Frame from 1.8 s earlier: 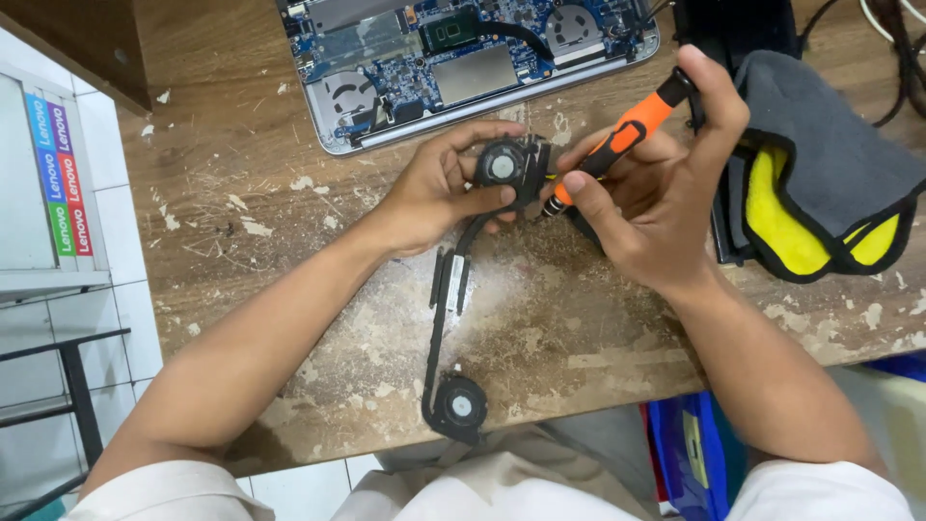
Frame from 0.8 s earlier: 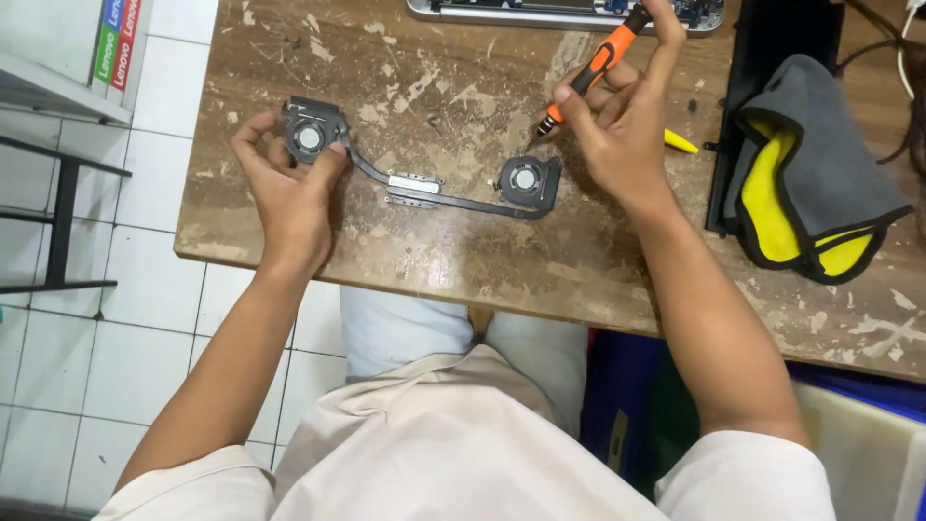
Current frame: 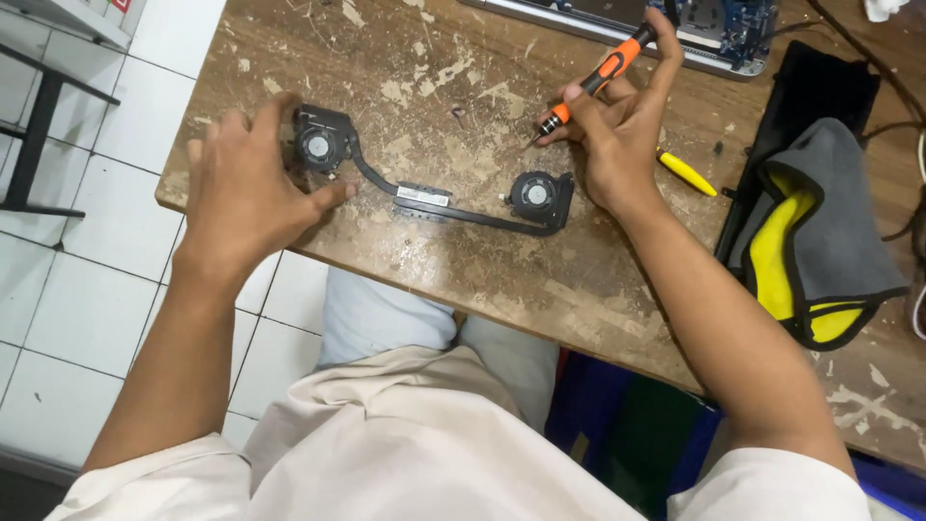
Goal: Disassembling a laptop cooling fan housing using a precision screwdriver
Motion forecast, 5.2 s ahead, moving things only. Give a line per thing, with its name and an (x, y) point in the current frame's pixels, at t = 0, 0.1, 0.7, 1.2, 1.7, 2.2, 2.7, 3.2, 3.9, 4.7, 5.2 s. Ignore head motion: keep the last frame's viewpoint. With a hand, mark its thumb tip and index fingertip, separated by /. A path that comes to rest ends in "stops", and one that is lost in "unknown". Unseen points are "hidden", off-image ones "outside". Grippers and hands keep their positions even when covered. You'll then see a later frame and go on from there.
orange and black precision screwdriver: (596, 80) (602, 77) (657, 84) (668, 81) (646, 89) (651, 90) (643, 88) (619, 101) (616, 106) (622, 90) (622, 95)
black dual cooling fan and heat pipe assembly: (422, 203) (420, 205) (422, 162) (431, 142) (424, 150) (426, 150) (424, 155) stops
left hand: (357, 192)/(299, 99) (403, 215)/(364, 141) (519, 207)/(543, 133) (550, 157)/(558, 109) (549, 134)/(558, 141) (558, 129)/(548, 138) (556, 132)/(554, 147) (554, 133)/(557, 146) (541, 131)/(553, 147) stops
right hand: (564, 87)/(648, 19) (570, 86)/(654, 17) (627, 88)/(721, 31) (641, 82)/(745, 28) (612, 101)/(726, 37) (619, 107)/(737, 55) (609, 103)/(710, 53) (573, 125)/(656, 76) (567, 119)/(658, 75) (582, 109)/(674, 50) (596, 121)/(671, 54)

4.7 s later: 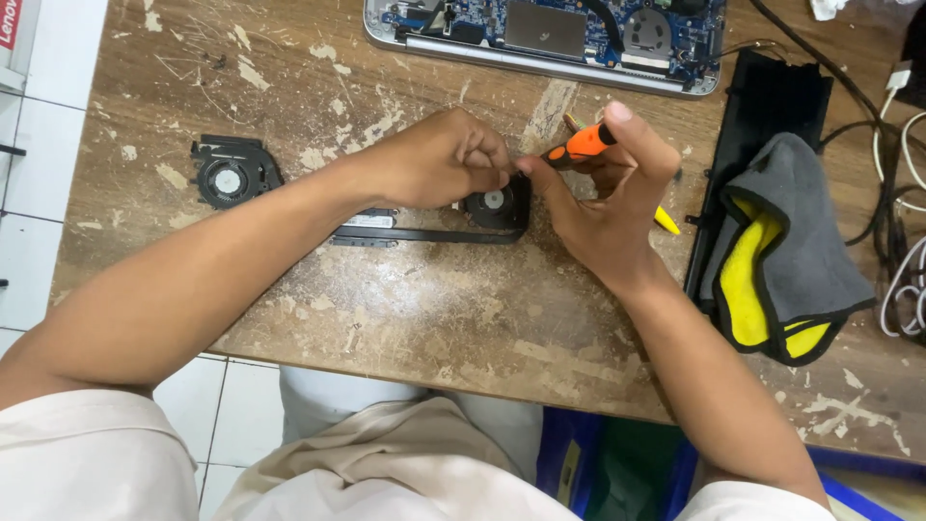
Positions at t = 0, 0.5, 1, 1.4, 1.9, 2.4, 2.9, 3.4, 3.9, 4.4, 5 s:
orange and black precision screwdriver: (573, 148) (573, 156) (572, 172) (566, 163) (565, 155) (568, 148) (569, 152) (620, 157) (605, 164) (601, 167) (593, 177)
left hand: (494, 181)/(503, 195) (489, 179)/(506, 191) (495, 166)/(517, 182) (485, 175)/(508, 188) (484, 176)/(506, 188) (497, 178)/(514, 186) (503, 170)/(513, 187) (498, 167)/(518, 169) (478, 137)/(516, 163) (492, 157)/(517, 166) (499, 178)/(512, 159)
right hand: (531, 163)/(626, 110) (548, 177)/(622, 118) (540, 185)/(619, 149) (550, 185)/(611, 135) (534, 176)/(615, 114) (542, 166)/(606, 124) (539, 169)/(609, 131) (578, 168)/(692, 152) (568, 172)/(671, 152) (562, 175)/(663, 157) (551, 189)/(653, 162)

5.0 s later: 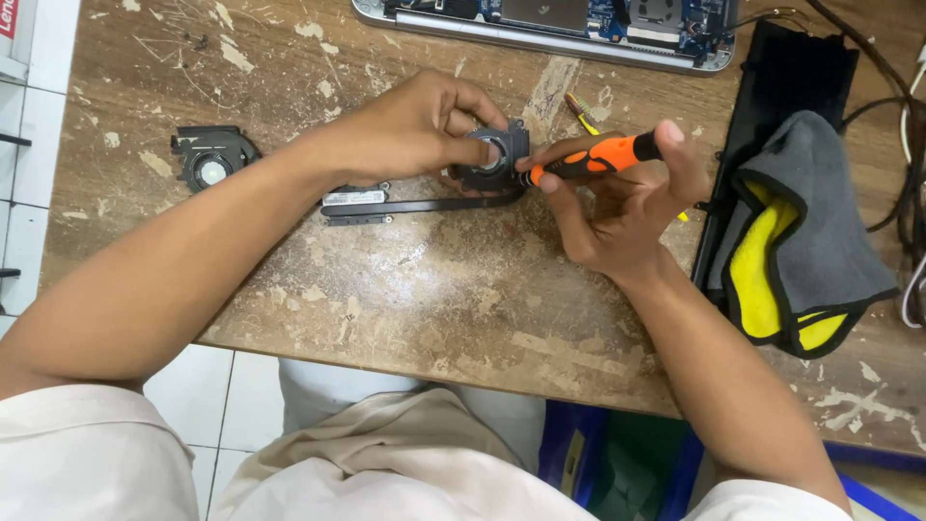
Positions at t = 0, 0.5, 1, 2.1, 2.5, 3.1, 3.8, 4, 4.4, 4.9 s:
orange and black precision screwdriver: (590, 161) (579, 169) (556, 186) (552, 174) (548, 175) (549, 165) (551, 165) (547, 176) (546, 171) (550, 163)
left hand: (495, 163)/(510, 143) (496, 195)/(509, 146) (496, 193)/(507, 141) (484, 169)/(502, 133) (486, 183)/(500, 161) (483, 197)/(492, 182) (495, 200)/(498, 182) (498, 198)/(501, 180) (498, 203)/(503, 181) (490, 198)/(489, 182)
right hand: (547, 174)/(654, 142) (540, 182)/(631, 155) (528, 192)/(607, 184) (537, 190)/(597, 151) (523, 190)/(582, 154) (541, 188)/(603, 131) (546, 184)/(598, 143) (526, 190)/(583, 152) (529, 189)/(587, 146) (541, 186)/(611, 118)

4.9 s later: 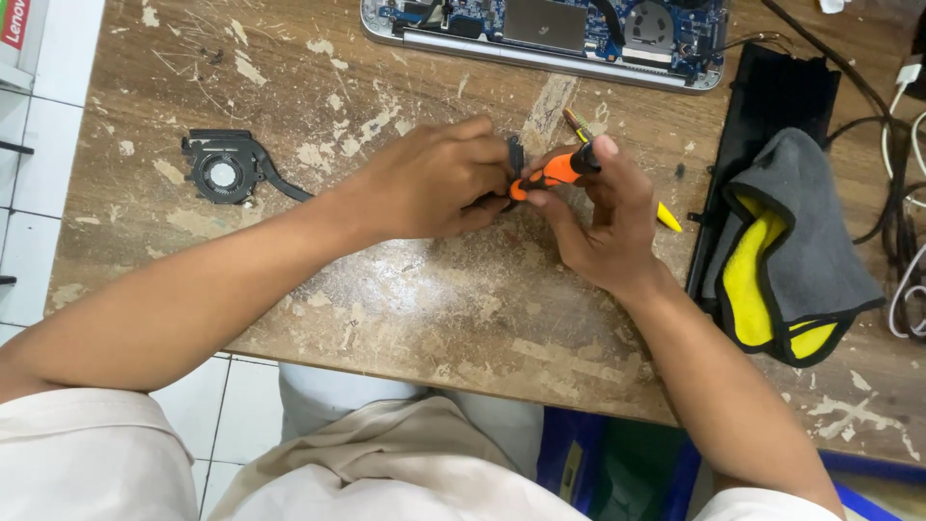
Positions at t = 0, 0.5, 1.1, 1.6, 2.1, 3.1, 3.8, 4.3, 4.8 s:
orange and black precision screwdriver: (551, 174) (558, 169) (603, 145) (591, 152) (589, 137) (567, 147) (567, 146) (569, 141) (587, 153)
left hand: (492, 207)/(492, 192) (496, 208)/(490, 189) (487, 199)/(498, 184) (503, 204)/(496, 196) (481, 177)/(489, 181) (491, 194)/(481, 186) (472, 203)/(488, 164) (499, 197)/(488, 202) (485, 211)/(496, 187)
right hand: (542, 196)/(610, 131) (548, 189)/(615, 123) (581, 164)/(679, 103) (564, 156)/(647, 95) (557, 136)/(620, 69) (534, 148)/(598, 67) (537, 150)/(593, 71) (538, 144)/(596, 68) (551, 156)/(653, 103)

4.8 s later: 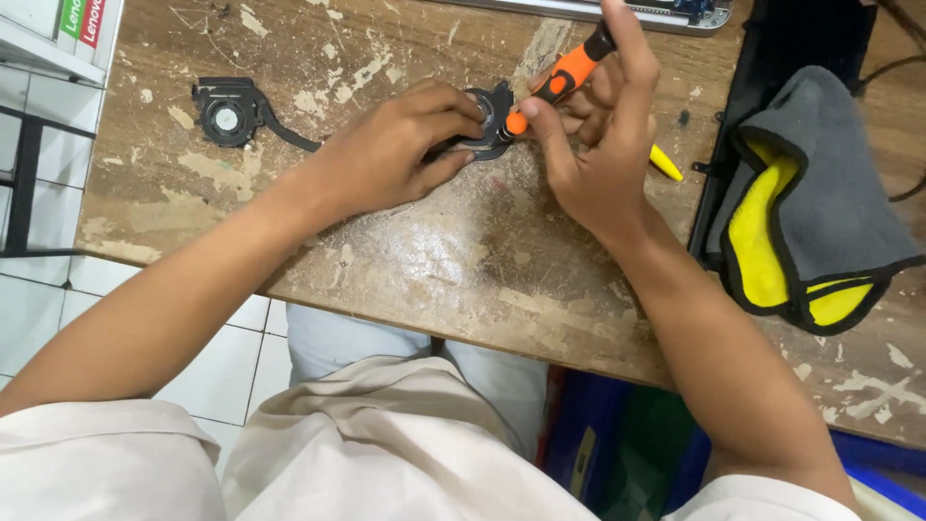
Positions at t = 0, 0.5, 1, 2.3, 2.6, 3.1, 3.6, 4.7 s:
orange and black precision screwdriver: (557, 84) (536, 96) (517, 110) (506, 121) (506, 118) (496, 128) (502, 110) (508, 111)
right hand: (527, 95)/(614, 17) (509, 111)/(568, 44) (498, 122)/(532, 65) (485, 138)/(513, 92) (505, 139)/(511, 85) (487, 140)/(494, 114) (504, 138)/(505, 77) (508, 135)/(513, 72)

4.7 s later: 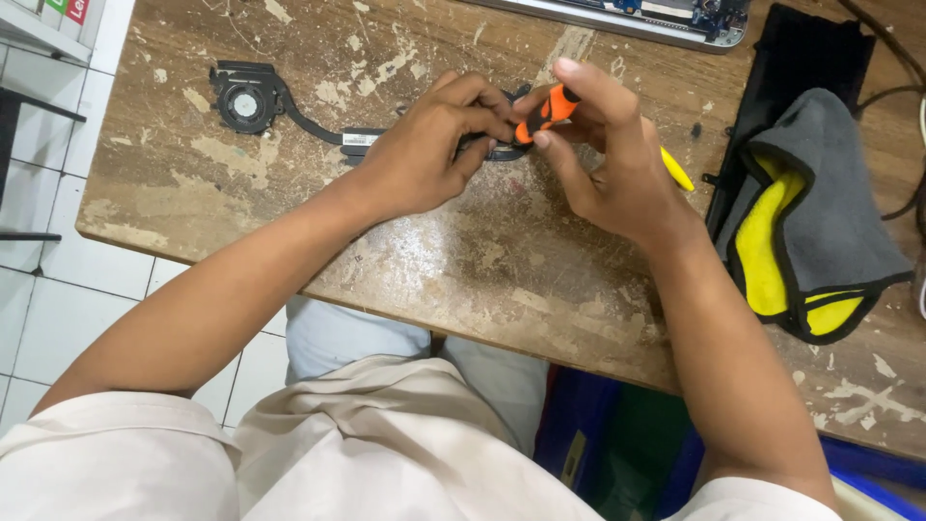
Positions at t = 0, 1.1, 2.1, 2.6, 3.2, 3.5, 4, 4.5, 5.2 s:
orange and black precision screwdriver: (546, 113) (542, 118) (596, 81) (589, 89) (609, 67) (613, 57) (619, 54) stops
left hand: (489, 148)/(515, 139) (489, 144)/(508, 147) (507, 152)/(512, 134) (510, 138)/(506, 128) (505, 46)/(505, 43) (479, 65)/(489, 37) (454, 51)/(506, 26) (476, 21)/outside (477, 75)/(494, 43)
right hand: (539, 136)/(559, 74) (534, 141)/(549, 77) (570, 99)/(638, 19) (560, 104)/(627, 25) (583, 88)/outside (592, 75)/outside (596, 70)/outside stops

